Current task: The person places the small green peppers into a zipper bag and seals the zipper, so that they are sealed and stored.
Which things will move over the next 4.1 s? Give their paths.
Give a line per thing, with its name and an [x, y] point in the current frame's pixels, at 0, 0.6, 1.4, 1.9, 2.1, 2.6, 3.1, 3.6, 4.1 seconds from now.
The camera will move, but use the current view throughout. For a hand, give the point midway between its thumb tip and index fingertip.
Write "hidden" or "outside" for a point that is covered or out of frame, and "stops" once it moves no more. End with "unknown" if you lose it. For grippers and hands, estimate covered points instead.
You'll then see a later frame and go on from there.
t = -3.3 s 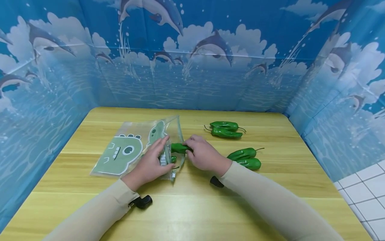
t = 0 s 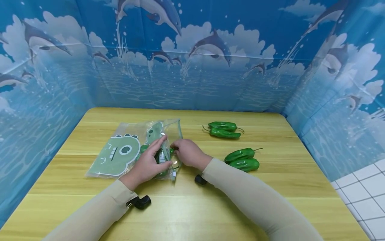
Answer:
small green pepper: [165, 152] [157, 149] stops
right hand: [179, 149] [182, 147] [239, 148] [248, 157] [250, 162] [247, 167] [244, 167] stops

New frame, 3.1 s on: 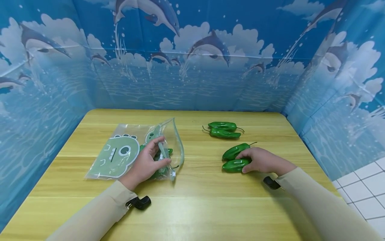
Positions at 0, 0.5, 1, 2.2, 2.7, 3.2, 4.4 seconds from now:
small green pepper: [238, 165] [238, 165] [238, 165] [205, 145] [191, 142] [183, 143] [175, 144]
right hand: [244, 167] [244, 167] [244, 168] [213, 143] [200, 139] [191, 141] [184, 143]

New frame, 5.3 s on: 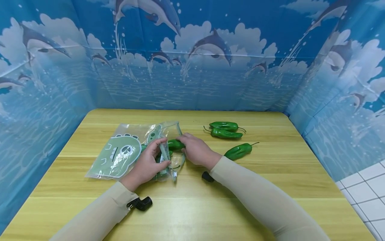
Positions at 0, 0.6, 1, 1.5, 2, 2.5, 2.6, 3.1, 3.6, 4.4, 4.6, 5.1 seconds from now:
small green pepper: [174, 145] [172, 144] [171, 144] [170, 143] [168, 145] stops
right hand: [185, 144] [182, 144] [179, 143] [179, 142] [180, 144] [177, 144] [177, 144] [178, 144] [202, 134] [237, 144] [239, 147] [240, 152]

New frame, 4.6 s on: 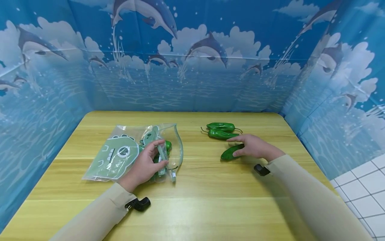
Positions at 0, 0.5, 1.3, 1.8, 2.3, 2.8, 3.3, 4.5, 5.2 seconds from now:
small green pepper: [234, 152] [234, 153] [232, 152] [233, 152] [233, 152] [217, 147] [190, 150] [183, 155] [174, 156]
right hand: [235, 148] [237, 152] [236, 152] [236, 152] [235, 152] [222, 146] [200, 149] [193, 156] [185, 155]

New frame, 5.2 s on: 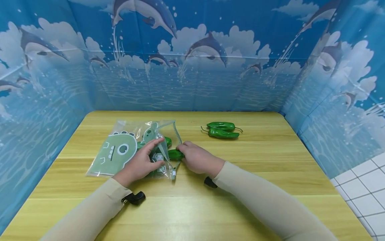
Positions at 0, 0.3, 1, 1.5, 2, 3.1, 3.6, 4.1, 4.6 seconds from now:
small green pepper: [174, 155] [172, 155] [170, 155] [168, 155] [167, 156] [163, 156] [162, 156] [157, 157] [157, 157]
right hand: [185, 154] [181, 154] [179, 153] [178, 154] [180, 155] [180, 156] [179, 156] [180, 153] [209, 132]

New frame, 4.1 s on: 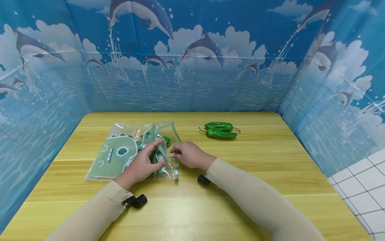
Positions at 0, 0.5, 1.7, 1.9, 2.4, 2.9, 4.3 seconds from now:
right hand: [178, 154] [207, 133] [223, 135] stops

